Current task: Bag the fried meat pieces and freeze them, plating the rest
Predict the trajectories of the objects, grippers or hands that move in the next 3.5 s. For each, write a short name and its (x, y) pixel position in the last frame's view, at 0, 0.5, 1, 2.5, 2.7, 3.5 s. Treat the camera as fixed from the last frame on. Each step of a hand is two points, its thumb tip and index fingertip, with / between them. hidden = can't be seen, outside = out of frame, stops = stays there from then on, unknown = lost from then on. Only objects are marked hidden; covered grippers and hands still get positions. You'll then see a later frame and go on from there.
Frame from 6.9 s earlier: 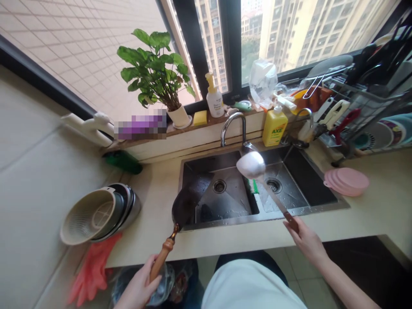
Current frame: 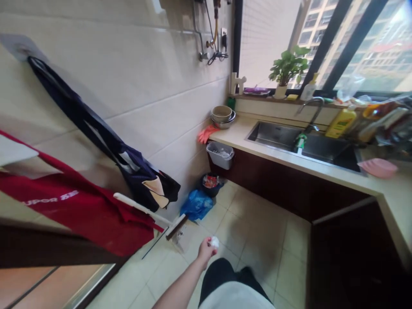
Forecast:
green and white striped cloth: (301, 142) (301, 142) (301, 142) (291, 130) (292, 133) (293, 137)
crumpled white tissue: (214, 243) (217, 156) hidden hidden hidden hidden
left hand: (218, 245)/(214, 242) (218, 156)/(216, 155) (226, 145)/(225, 145) (293, 124)/(293, 123) (297, 125)/(297, 126) (300, 121)/(299, 129)

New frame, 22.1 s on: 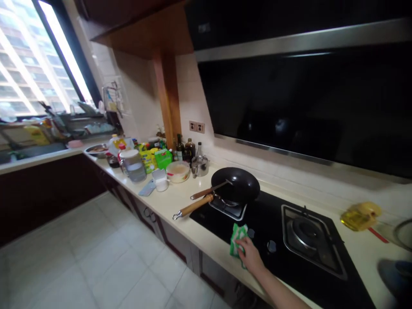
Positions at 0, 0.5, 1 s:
black wok with wooden handle: (235, 185) (237, 185) (257, 199)
metal spatula with wooden handle: (211, 189) (213, 191) (248, 223)
green and white striped cloth: (238, 240) (237, 227) (237, 227)
right hand: (239, 249)/(231, 243) (211, 214)/(212, 214) (255, 239)/(256, 243)

